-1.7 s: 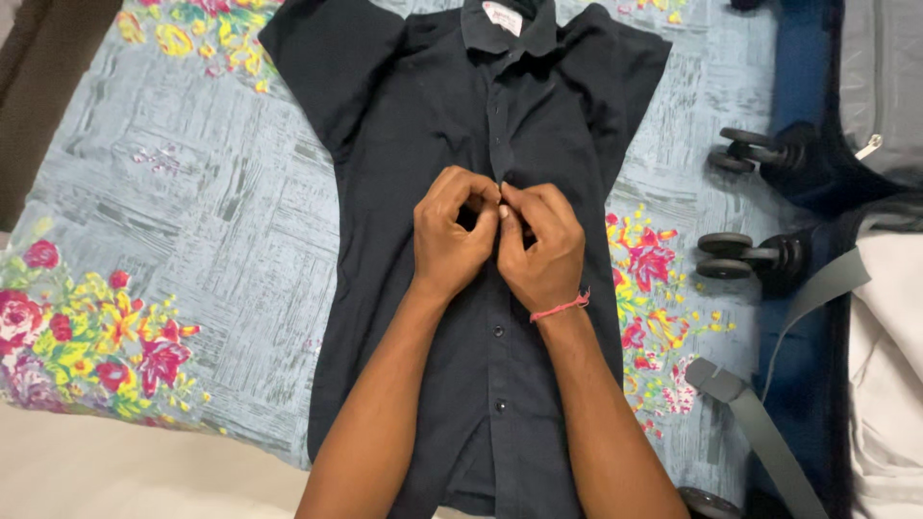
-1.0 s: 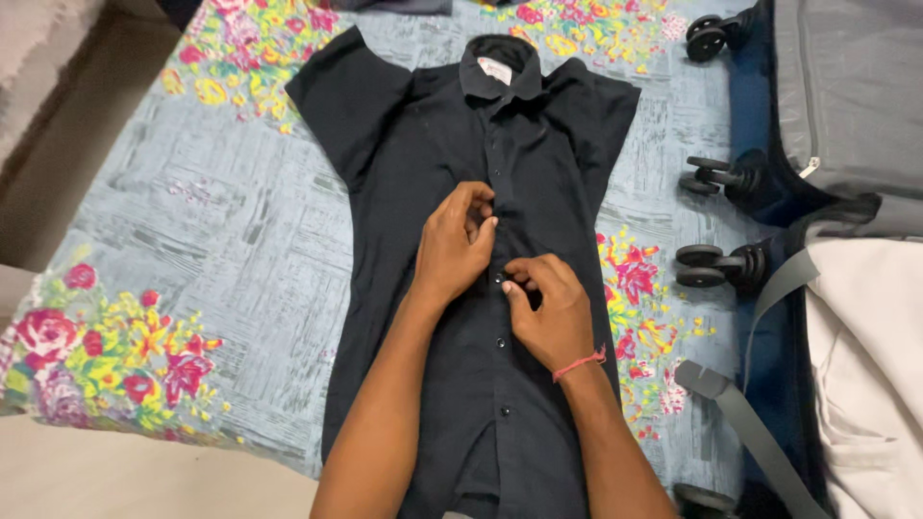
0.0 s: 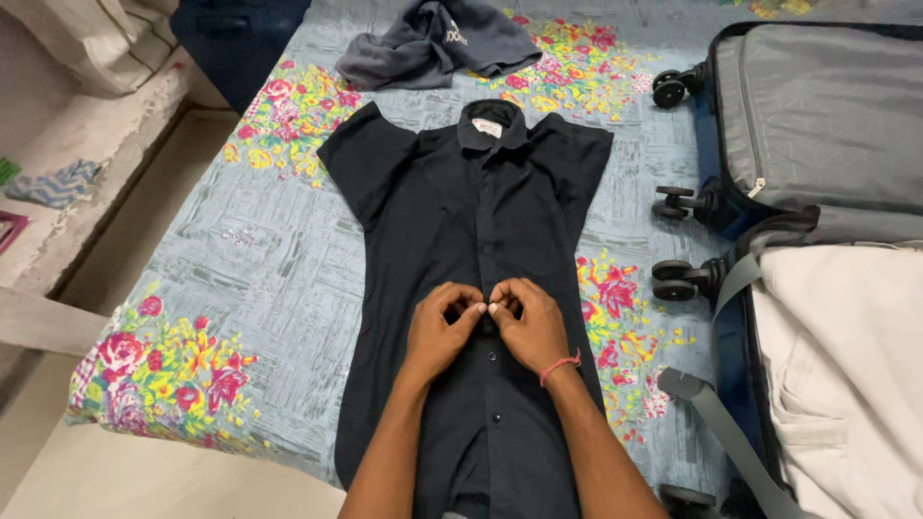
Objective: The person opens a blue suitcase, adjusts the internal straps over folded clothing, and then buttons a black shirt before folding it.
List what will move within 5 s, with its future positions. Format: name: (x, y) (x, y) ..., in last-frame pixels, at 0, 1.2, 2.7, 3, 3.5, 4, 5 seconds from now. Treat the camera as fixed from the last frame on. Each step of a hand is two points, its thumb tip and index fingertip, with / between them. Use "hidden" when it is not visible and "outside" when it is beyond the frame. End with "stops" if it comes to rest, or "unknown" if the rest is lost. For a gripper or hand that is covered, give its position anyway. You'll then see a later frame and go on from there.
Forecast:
left hand: (483, 306)/(478, 299) (479, 300)/(475, 298) (472, 295)/(469, 295) (474, 297)/(470, 297) (478, 305)/(478, 305) (474, 300)/(475, 294) (487, 356)/(480, 348)
right hand: (493, 306)/(497, 300) (492, 299)/(493, 277) (497, 293)/(495, 282) (488, 298)/(491, 279) (490, 302)/(490, 280) (515, 287)/(522, 279) (517, 294)/(519, 277)

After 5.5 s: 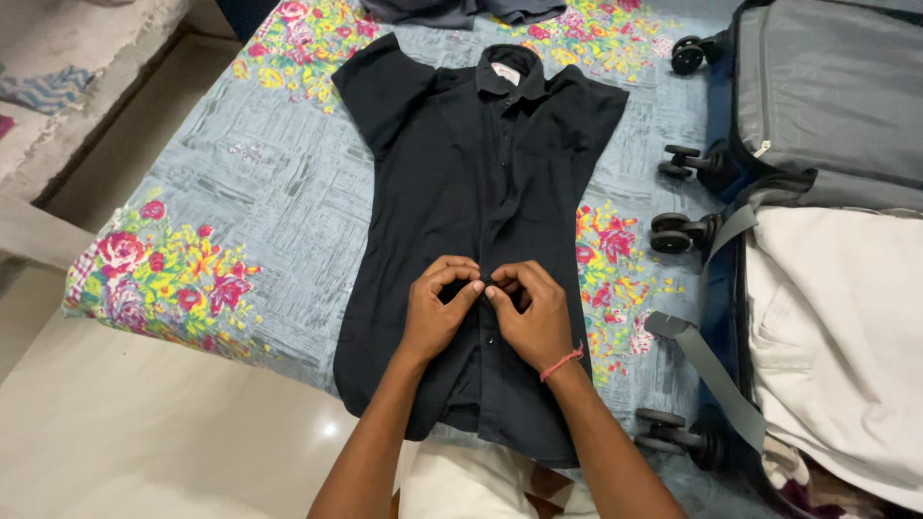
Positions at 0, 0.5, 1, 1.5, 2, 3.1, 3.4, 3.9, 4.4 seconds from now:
left hand: (481, 285)/(479, 278) (477, 287)/(475, 281) (476, 287)/(477, 283) (479, 289)/(476, 288) (481, 288)/(480, 282) (473, 283)/(478, 277) (476, 310)/(477, 302) (488, 346)/(484, 336) (472, 345)/(469, 342)
right hand: (490, 289)/(497, 280) (485, 292)/(492, 285) (481, 294)/(489, 286) (492, 291)/(494, 298) (490, 288)/(493, 286) (510, 277)/(513, 273) (511, 274)/(515, 272) (511, 274)/(515, 269) (514, 337)/(515, 330)

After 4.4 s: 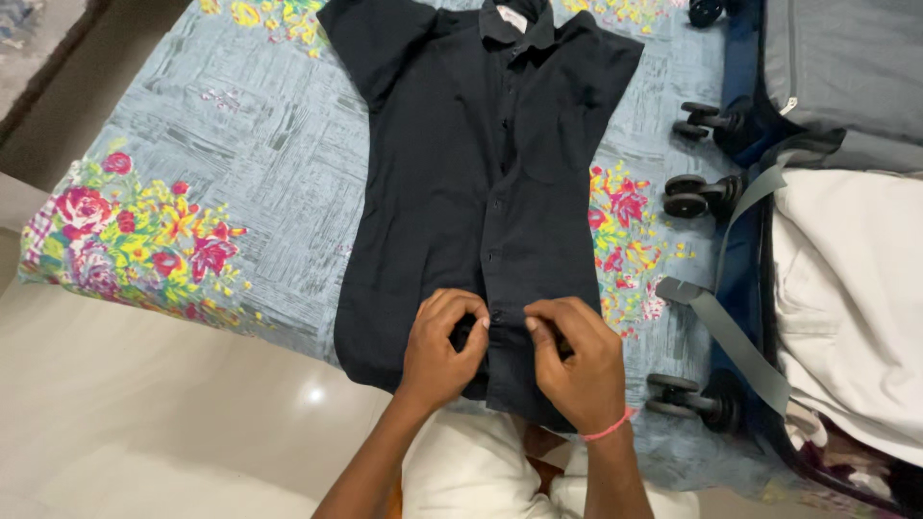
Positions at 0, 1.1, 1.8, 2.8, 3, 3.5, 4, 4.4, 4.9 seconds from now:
black short-sleeved button-up shirt: (479, 205) (482, 206) (481, 207) (481, 207) (481, 205) (497, 215) (498, 215) (514, 244) (529, 265)
left hand: (483, 324)/(481, 320) (492, 333)/(485, 325) (481, 332)/(480, 327) (485, 335)/(482, 329) (480, 333)/(486, 325) (324, 311)/(310, 302) (390, 321)/(388, 303) (452, 342)/(452, 285) (441, 311)/(447, 299)
right hand: (531, 318)/(533, 310) (499, 328)/(505, 334) (495, 330)/(501, 331) (491, 325)/(501, 309) (484, 327)/(493, 306) (658, 310)/(670, 308) (609, 297)/(620, 296) (553, 378)/(543, 369) (603, 331)/(667, 284)

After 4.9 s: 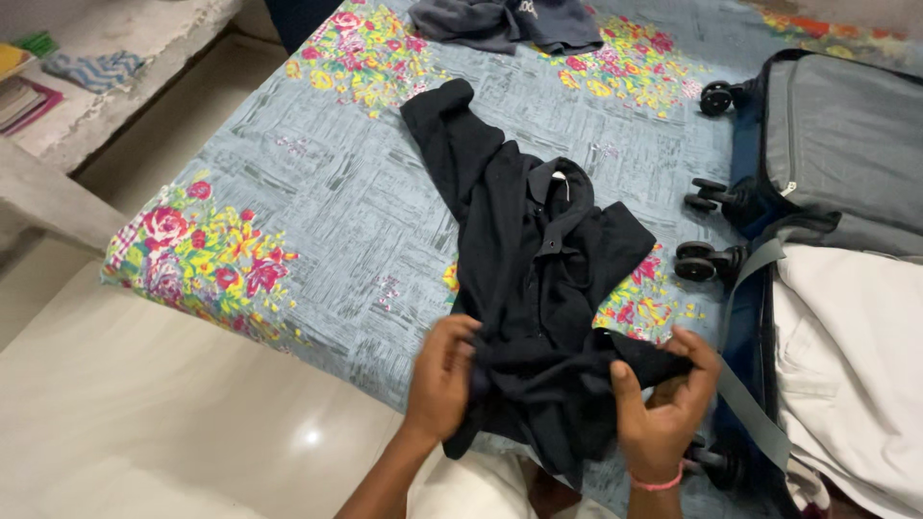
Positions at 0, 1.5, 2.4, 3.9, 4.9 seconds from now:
black short-sleeved button-up shirt: (541, 303) (499, 352) (480, 380) (569, 400) (744, 385)
left hand: (460, 343)/(465, 332) (416, 348)/(425, 300) (450, 358)/(440, 341) (461, 358)/(467, 328) (475, 352)/(480, 342)
right hand: (608, 365)/(666, 324) (535, 385)/(548, 340) (491, 442)/(524, 341) (579, 308)/(594, 291) (579, 206)/(600, 159)

